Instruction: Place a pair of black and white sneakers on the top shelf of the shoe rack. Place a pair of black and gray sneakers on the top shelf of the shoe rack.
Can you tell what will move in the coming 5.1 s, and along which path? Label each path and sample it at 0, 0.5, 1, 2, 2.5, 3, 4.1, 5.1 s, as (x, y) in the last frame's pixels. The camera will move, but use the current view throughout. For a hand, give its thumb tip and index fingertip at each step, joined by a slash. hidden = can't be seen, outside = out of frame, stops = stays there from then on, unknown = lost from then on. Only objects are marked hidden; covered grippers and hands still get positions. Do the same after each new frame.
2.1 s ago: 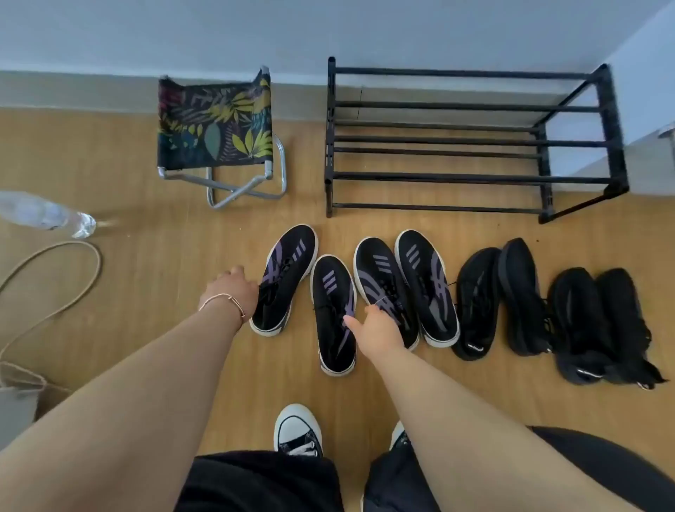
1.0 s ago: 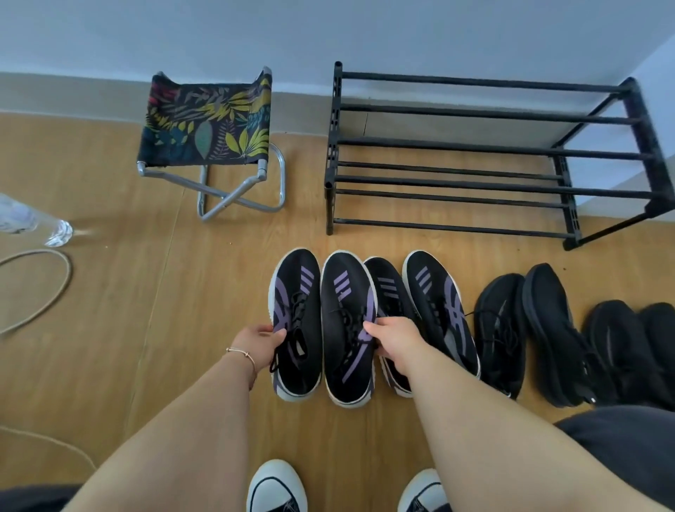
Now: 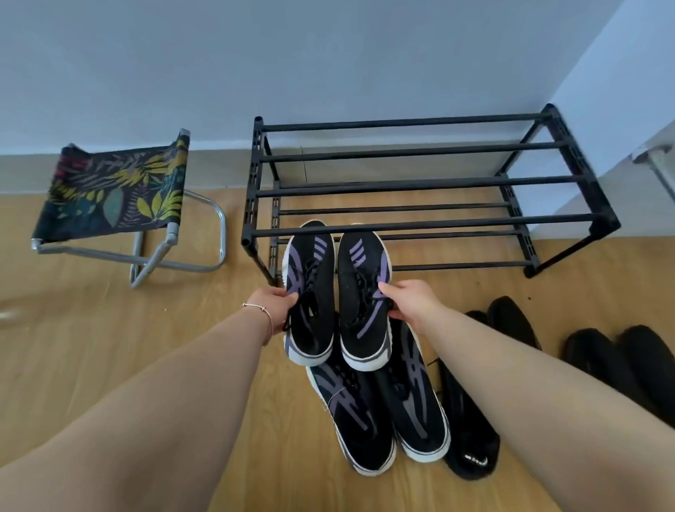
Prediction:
black sneaker with purple stripes: (309, 296) (308, 293) (309, 260) (299, 223) (306, 242) stops
black sneaker with purple stripes: (365, 299) (366, 298) (360, 258) (348, 222) (357, 239) stops
black sneaker with gray stripes: (355, 412) (355, 412) (355, 412) (355, 412) (355, 412) (351, 393) (338, 366) (301, 208)
black sneaker with gray stripes: (413, 396) (413, 396) (413, 396) (413, 396) (413, 396) (403, 378) (407, 363) (371, 210)
left hand: (297, 294)/(295, 296) (300, 345)/(300, 336) (308, 303)/(289, 300) (304, 273)/(287, 261) (331, 335)/(311, 303) (342, 413)/(306, 397) (319, 396)/(315, 393) (276, 215)/(286, 229)
right hand: (379, 287)/(377, 291) (374, 349)/(379, 340) (372, 300)/(382, 290) (358, 265)/(368, 249) (366, 340)/(373, 298) (412, 382)/(421, 363) (423, 376)/(426, 363) (390, 217)/(399, 218)

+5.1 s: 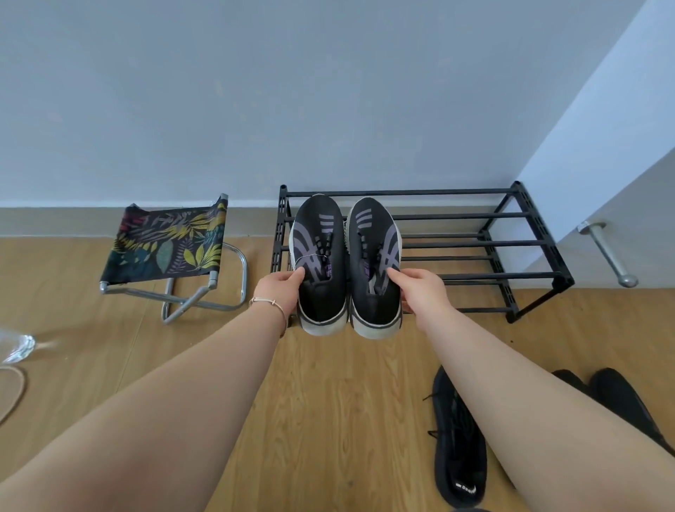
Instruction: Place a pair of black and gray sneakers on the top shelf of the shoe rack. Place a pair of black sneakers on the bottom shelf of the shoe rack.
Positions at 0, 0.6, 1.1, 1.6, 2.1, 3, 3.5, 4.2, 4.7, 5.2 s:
black sneaker with gray stripes: (320, 264) (319, 262) (311, 230) (310, 224) stops
black sneaker with gray stripes: (374, 266) (374, 265) (361, 232) (360, 227) stops
all-black sneaker: (460, 438) (460, 438) (460, 438) (460, 438) (460, 438) (460, 438) (466, 423) (438, 360) (444, 332) (438, 330)
all-black sneaker: (511, 400) (511, 400) (511, 400) (511, 400) (511, 400) (511, 400) (589, 425) (562, 375) (534, 339) (520, 332)
left hand: (299, 267)/(306, 278) (329, 328)/(301, 291) (316, 280)/(297, 250) (315, 273)/(297, 251) (361, 281)/(345, 238) (462, 389)/(433, 364) (456, 419)/(441, 426) (422, 358)/(419, 373) (435, 338)/(415, 333) (431, 357)/(410, 350)
right hand: (390, 271)/(396, 271) (367, 334)/(390, 287) (357, 282)/(380, 251) (356, 274)/(377, 246) (404, 288)/(424, 253) (525, 400)/(547, 389) (517, 412)/(524, 416) (505, 365)/(508, 370) (490, 344)/(487, 341) (496, 374)/(495, 364)

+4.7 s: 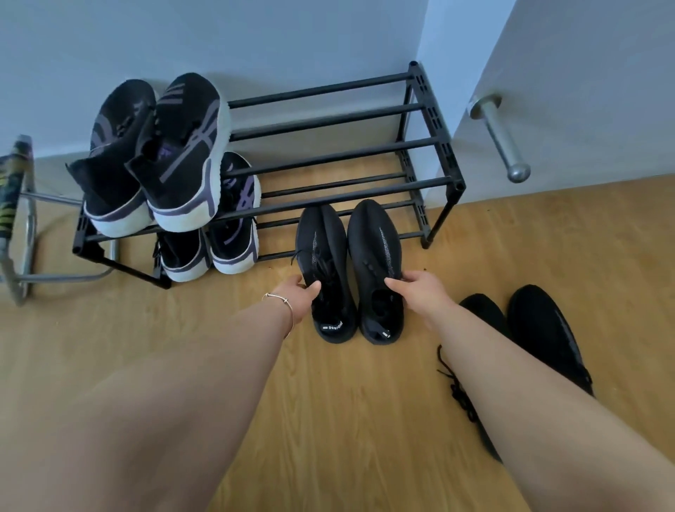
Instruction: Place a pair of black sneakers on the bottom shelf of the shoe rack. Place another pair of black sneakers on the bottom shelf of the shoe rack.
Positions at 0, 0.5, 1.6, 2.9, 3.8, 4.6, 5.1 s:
all-black sneaker: (326, 272) (325, 271) (316, 226) (311, 197) (304, 193) stops
all-black sneaker: (377, 270) (375, 270) (363, 222) (354, 191) stops
all-black knit sneaker: (483, 364) (483, 364) (483, 364) (483, 364) (483, 364) (578, 415) (567, 389)
all-black knit sneaker: (548, 335) (548, 335) (548, 335) (548, 335) (548, 335) (518, 353) (506, 359)
left hand: (319, 280)/(306, 277) (318, 302)/(303, 297) (325, 262)/(305, 251) (319, 249)/(295, 237) (433, 335)/(402, 306) (494, 374)/(475, 370) (484, 346)/(463, 348)
right hand: (386, 278)/(389, 275) (395, 311)/(402, 299) (382, 265)/(387, 237) (358, 244)/(379, 209) (493, 322)/(509, 296) (564, 366)/(573, 378) (544, 377)/(547, 386)

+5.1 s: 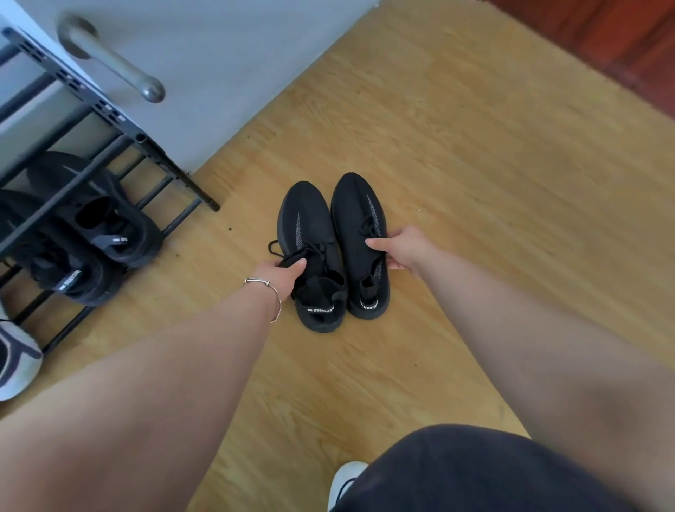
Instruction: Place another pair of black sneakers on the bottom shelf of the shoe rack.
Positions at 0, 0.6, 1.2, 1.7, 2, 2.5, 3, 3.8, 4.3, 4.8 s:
all-black knit sneaker: (311, 255) (286, 252) (197, 232) (2, 231) outside outside outside outside outside outside
all-black knit sneaker: (361, 245) (345, 245) (306, 218) (249, 218) (176, 222) (72, 180) (86, 188) (51, 179) (21, 153) (19, 149)
left hand: (306, 257)/(299, 270) (278, 265)/(279, 266) (204, 258)/(199, 253) (49, 262)/(52, 252) outside outside outside outside outside outside
right hand: (365, 243)/(376, 246) (355, 250)/(366, 240) (308, 218)/(322, 196) (215, 222)/(240, 198) (112, 223)/(130, 198) outside outside/(26, 151) (33, 260)/(20, 188) outside/(1, 160) (0, 218)/(8, 150)

